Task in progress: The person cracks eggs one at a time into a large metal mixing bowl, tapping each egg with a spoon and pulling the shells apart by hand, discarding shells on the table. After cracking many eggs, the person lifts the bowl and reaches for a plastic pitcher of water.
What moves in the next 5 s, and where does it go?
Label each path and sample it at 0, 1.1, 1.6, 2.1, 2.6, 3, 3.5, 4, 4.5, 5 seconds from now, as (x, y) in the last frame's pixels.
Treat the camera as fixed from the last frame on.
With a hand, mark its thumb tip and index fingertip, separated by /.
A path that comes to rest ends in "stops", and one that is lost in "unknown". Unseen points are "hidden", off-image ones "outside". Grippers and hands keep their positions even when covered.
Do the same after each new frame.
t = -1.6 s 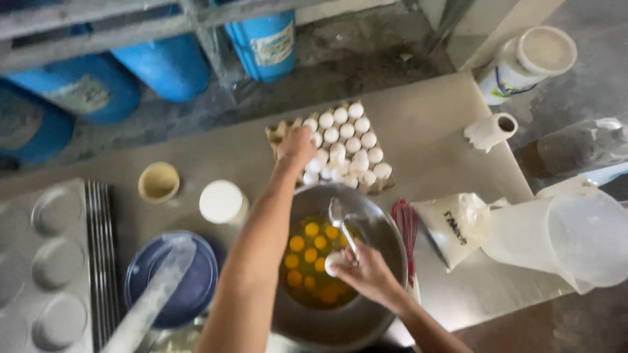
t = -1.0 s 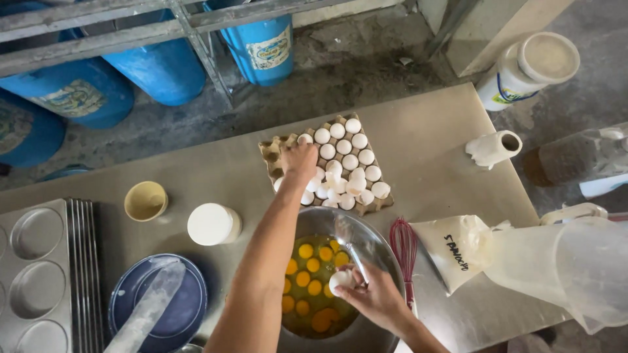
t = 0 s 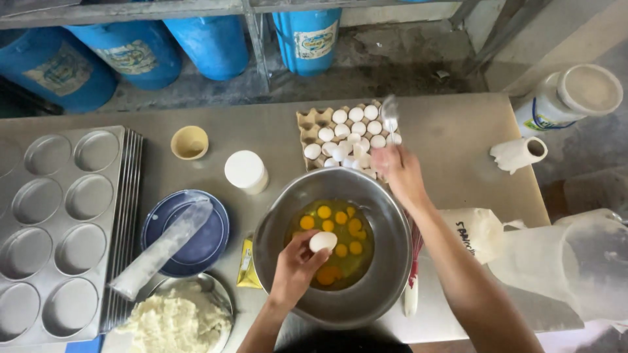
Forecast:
metal spoon: (391, 127) (357, 230) (351, 217) (347, 221) (347, 224) (368, 209) (384, 185) (383, 200) (383, 114) (367, 119)
white egg: (323, 242) (333, 250) (337, 247) (343, 255) (343, 247) (354, 243) (367, 220) (368, 227) (369, 140) hidden
white egg: (339, 116) (339, 116) (339, 116) (339, 116) (339, 116) (339, 116) (339, 116) (340, 121) (325, 114) (320, 213)
left hand: (325, 252)/(318, 233) (328, 253)/(329, 238) (337, 252)/(337, 237) (344, 260)/(346, 253) (341, 261)/(342, 236) (358, 254)/(357, 225) (326, 134)/(328, 131) (347, 125)/(337, 118) (325, 114)/(323, 112) (310, 215)/(316, 201)
right hand: (386, 151)/(377, 161) (363, 260)/(361, 264) (347, 255)/(350, 242) (352, 263)/(362, 253) (355, 257)/(358, 245) (358, 240)/(366, 240) (367, 223)/(379, 224) (368, 232)/(368, 220) (363, 142)/(379, 149) (369, 137)/(366, 143)

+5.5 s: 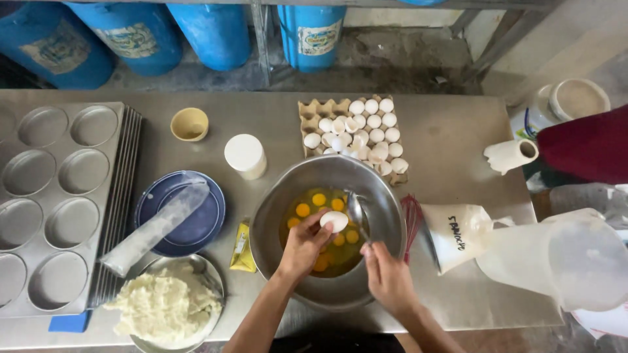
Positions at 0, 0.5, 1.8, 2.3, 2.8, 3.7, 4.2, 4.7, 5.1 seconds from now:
metal spoon: (362, 226) (354, 236) (347, 221) (344, 207) (345, 197) (368, 156) (357, 123) (406, 136) (418, 154)
white egg: (334, 222) (332, 229) (342, 248) (334, 236) (339, 226) (349, 192) (359, 145) hidden hidden
left hand: (330, 224)/(331, 210) (329, 234)/(329, 218) (344, 248)/(351, 240) (334, 244)/(338, 226) (333, 224)/(332, 220) (305, 176)/(310, 181) (336, 111)/(335, 114) (362, 119)/(353, 107) (358, 120)/(350, 118)
right hand: (370, 248)/(365, 252) (361, 263)/(361, 266) (346, 255)/(361, 251) (353, 246)/(353, 229) (342, 238)/(360, 234) (347, 194)/(365, 194) (354, 150)/(357, 139) (393, 156)/(392, 166) (406, 173)/(401, 178)

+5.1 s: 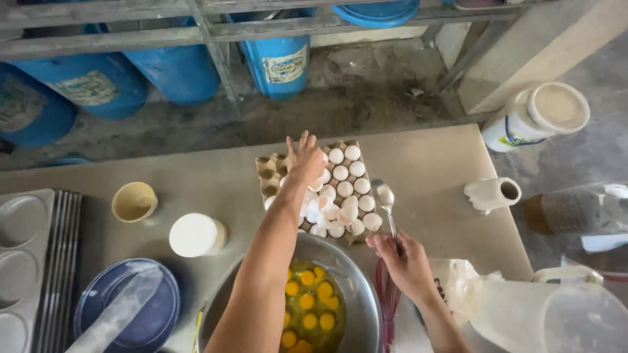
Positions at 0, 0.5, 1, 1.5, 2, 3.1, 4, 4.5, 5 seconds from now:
metal spoon: (390, 214) (338, 275) (321, 335) (296, 322) (295, 288) (296, 288) (385, 176) (371, 146) (367, 165)
white egg: (321, 158) (297, 269) (256, 333) outside outside outside (364, 212) (361, 174) hidden
white egg: hidden hidden hidden (324, 169) (324, 169) (324, 169) (324, 169) (329, 165) (287, 215)
left hand: (325, 163)/(316, 161) (301, 263)/(298, 239) (273, 313)/(277, 282) (270, 332)/(278, 301) (290, 328)/(296, 305) (288, 321)/(290, 298) (330, 159)/(326, 156) (331, 173)/(322, 170) (285, 223)/(281, 198)
right hand: (377, 239)/(373, 240) (346, 307)/(341, 318) outside outside/(305, 350) (301, 330)/(322, 335) (307, 329)/(304, 307) (361, 214)/(372, 206) (352, 181)/(367, 180) (369, 184)/(359, 184)

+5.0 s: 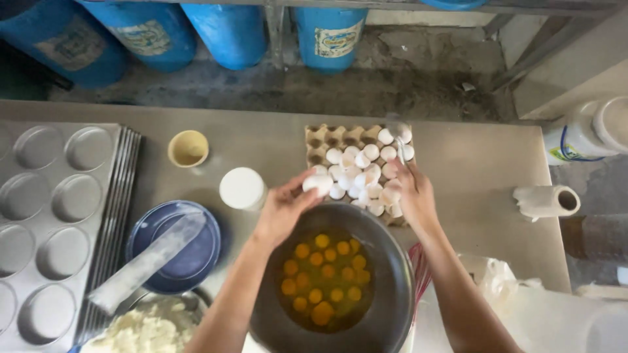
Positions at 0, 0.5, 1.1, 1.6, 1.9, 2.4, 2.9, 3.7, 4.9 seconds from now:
metal spoon: (400, 147) (330, 262) (329, 273) (340, 264) (329, 258) (333, 247) (335, 241) (409, 142) (429, 194)
white egg: (317, 183) (312, 244) (309, 282) (323, 288) (327, 290) (331, 281) (328, 270) (391, 165) hidden
left hand: (315, 190)/(313, 168) (310, 248)/(316, 232) (305, 287)/(313, 268) (323, 291)/(328, 281) (322, 294)/(328, 286) (322, 287)/(330, 272) (324, 268)/(325, 256) (320, 146)/(322, 145) (385, 146)/(379, 131)
right hand: (399, 166)/(389, 166) (339, 296)/(339, 291) (325, 298)/(331, 295) (328, 294)/(338, 284) (331, 300)/(343, 288) (341, 292)/(350, 284) (328, 287)/(348, 278) (378, 169)/(396, 171) (423, 211)/(414, 217)

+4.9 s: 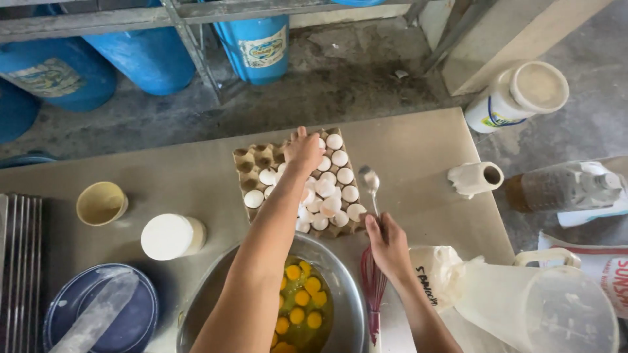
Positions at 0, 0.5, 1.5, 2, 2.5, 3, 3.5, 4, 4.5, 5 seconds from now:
metal spoon: (374, 198) (353, 215) (283, 296) (272, 299) (272, 297) (284, 291) (284, 294) (264, 298) (266, 257) (287, 144)
white egg: (318, 144) (290, 183) (259, 327) (264, 346) (270, 345) (277, 340) (279, 341) (262, 343) (254, 322) (280, 186)
left hand: (326, 153)/(317, 139) (288, 192)/(286, 172) (261, 328)/(265, 299) (267, 335)/(274, 314) (272, 337)/(281, 323) (274, 329)/(281, 314) (277, 332)/(283, 305) (268, 326)/(261, 296) (241, 300)/(251, 284) (235, 190)/(238, 183)
right hand: (371, 218)/(365, 224) (362, 246)/(356, 254) (276, 332)/(285, 316) (274, 344)/(281, 318) (281, 339)/(293, 323) (293, 332)/(300, 321) (300, 335)/(303, 323) (275, 342)/(281, 322) (263, 306)/(289, 303) (274, 184)/(298, 177)

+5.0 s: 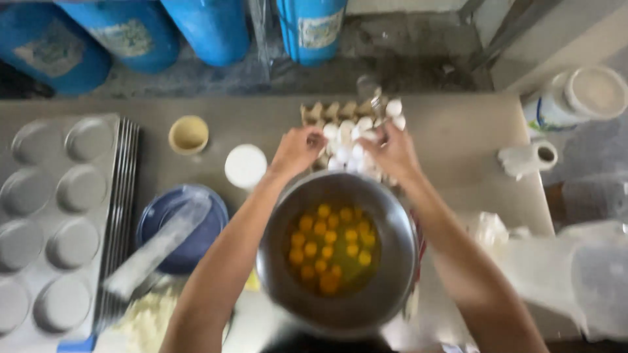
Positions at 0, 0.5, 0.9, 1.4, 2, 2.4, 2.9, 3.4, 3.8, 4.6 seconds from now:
metal spoon: (376, 106) (325, 99) (400, 133) (420, 169) (426, 181) (368, 226) (367, 246) (361, 210) (359, 213) (360, 216)
white egg: (369, 138) (327, 127) (319, 133) stops
white egg: (321, 160) (320, 165) (319, 168) (315, 167) (333, 153) (341, 203) (341, 226) (356, 235) (357, 240) (355, 234)
left hand: (325, 140)/(326, 136) (317, 135)/(323, 126) (350, 174)/(337, 164) (338, 177)/(334, 167) (334, 169)/(332, 150) (335, 219)/(338, 192) (340, 249)/(345, 222) (355, 244)/(358, 233) (357, 247)/(361, 239) (353, 243)/(350, 229)
right hand: (359, 140)/(379, 138) (324, 126)/(336, 121) (400, 146)/(391, 155) (419, 185)/(412, 195) (429, 206)/(422, 215) (372, 256)/(372, 252) (373, 275)/(372, 275) (359, 250)/(377, 245) (363, 255)/(380, 247) (363, 256)/(375, 245)

